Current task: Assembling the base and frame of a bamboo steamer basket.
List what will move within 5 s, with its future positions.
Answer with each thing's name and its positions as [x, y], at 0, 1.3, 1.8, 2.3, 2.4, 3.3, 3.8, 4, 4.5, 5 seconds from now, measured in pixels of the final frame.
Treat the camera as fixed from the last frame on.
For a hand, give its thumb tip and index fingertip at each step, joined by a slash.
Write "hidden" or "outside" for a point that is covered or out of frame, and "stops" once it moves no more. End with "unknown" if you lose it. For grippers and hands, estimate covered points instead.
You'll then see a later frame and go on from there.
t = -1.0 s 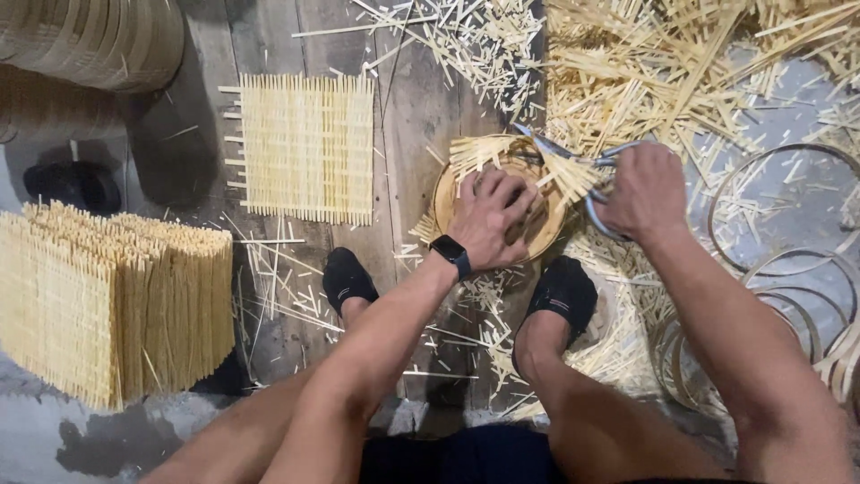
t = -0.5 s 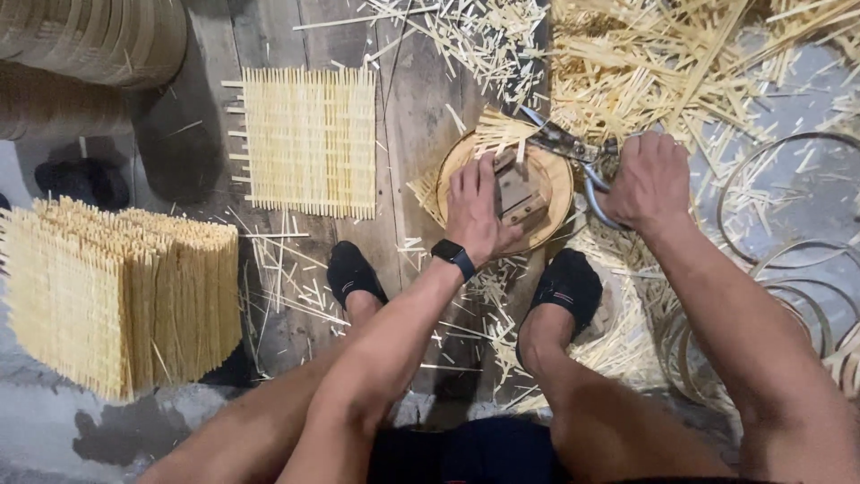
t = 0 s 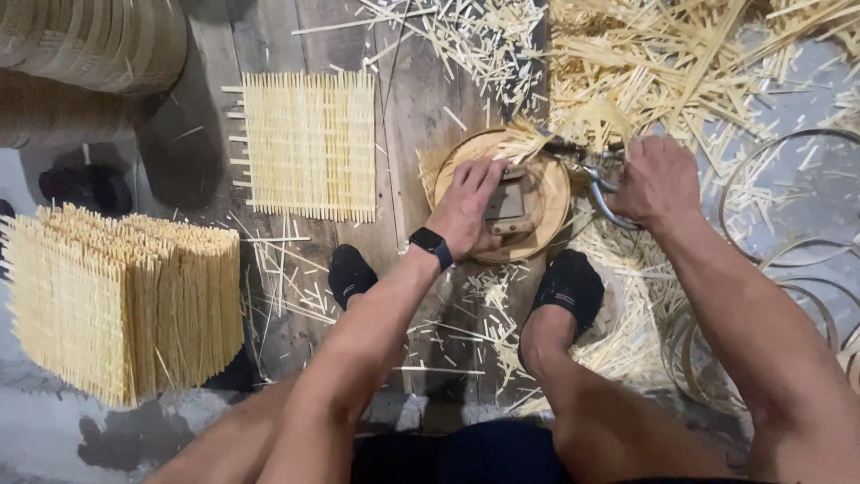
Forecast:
metal scissors with blue-gray handles: [591, 164] [569, 155] [587, 166] [604, 156] [662, 132] [661, 144] stops
round wooden mold with block handle: [503, 196] [495, 190] [492, 191] [495, 197] [497, 198] [516, 203] [517, 204] [513, 203] [486, 224] [475, 245]
round woven bamboo base: [430, 175] hidden hidden hidden hidden hidden hidden hidden [441, 251] [451, 249]
bunch of long bamboo offcuts: hidden [508, 80] [508, 80] [508, 80] [545, 66] stops
left hand: [494, 241]/[503, 160] [536, 207]/[503, 151] [516, 233]/[527, 173] [499, 249]/[532, 208] [515, 210]/[523, 179] [463, 180]/[457, 188] [454, 208]/[467, 208] [477, 239]/[488, 236] [428, 210]/[450, 206] [423, 217]/[431, 244]
right hand: [606, 185]/[644, 170] [591, 174]/[624, 153] [605, 185]/[636, 193] [617, 176]/[644, 176] [633, 163]/[678, 158] [576, 218]/[574, 220] [571, 230]/[563, 235] [562, 234]/[559, 237] [480, 282]/[494, 191] [491, 285]/[503, 206]

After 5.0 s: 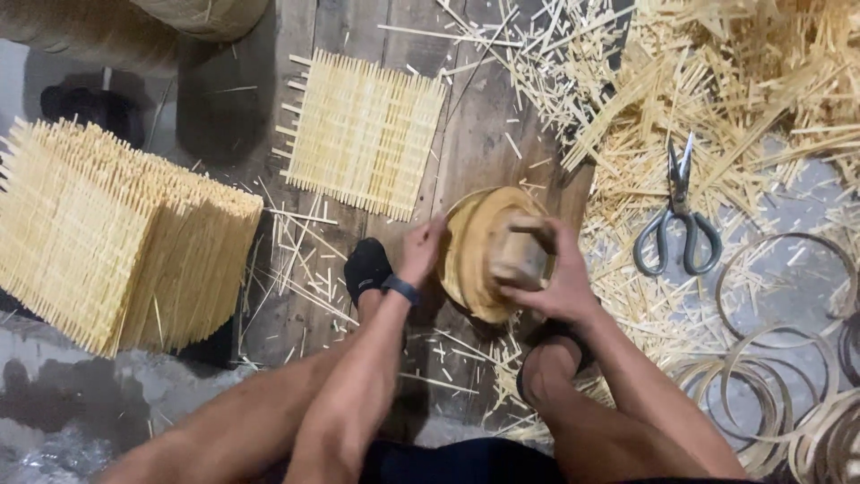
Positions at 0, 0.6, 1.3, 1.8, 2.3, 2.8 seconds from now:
round wooden mold with block handle: [503, 253] [559, 242] [526, 203] [510, 193] hidden hidden
round woven bamboo base: [453, 255] [498, 200] hidden hidden hidden hidden
square woven bamboo mat: [364, 134] [364, 134] [364, 119] [387, 73] [514, 198] [519, 196]
left hand: [434, 218]/[432, 246] [510, 204]/[502, 207] [415, 176]/[388, 150] [402, 162]/[407, 137] [463, 226]/[453, 196] [447, 191]/[438, 180]
right hand: [509, 294]/[538, 222] [588, 260]/[576, 232] [570, 240]/[557, 236] [583, 223]/[579, 220] [566, 222]/[577, 225] [607, 224]/[613, 223]

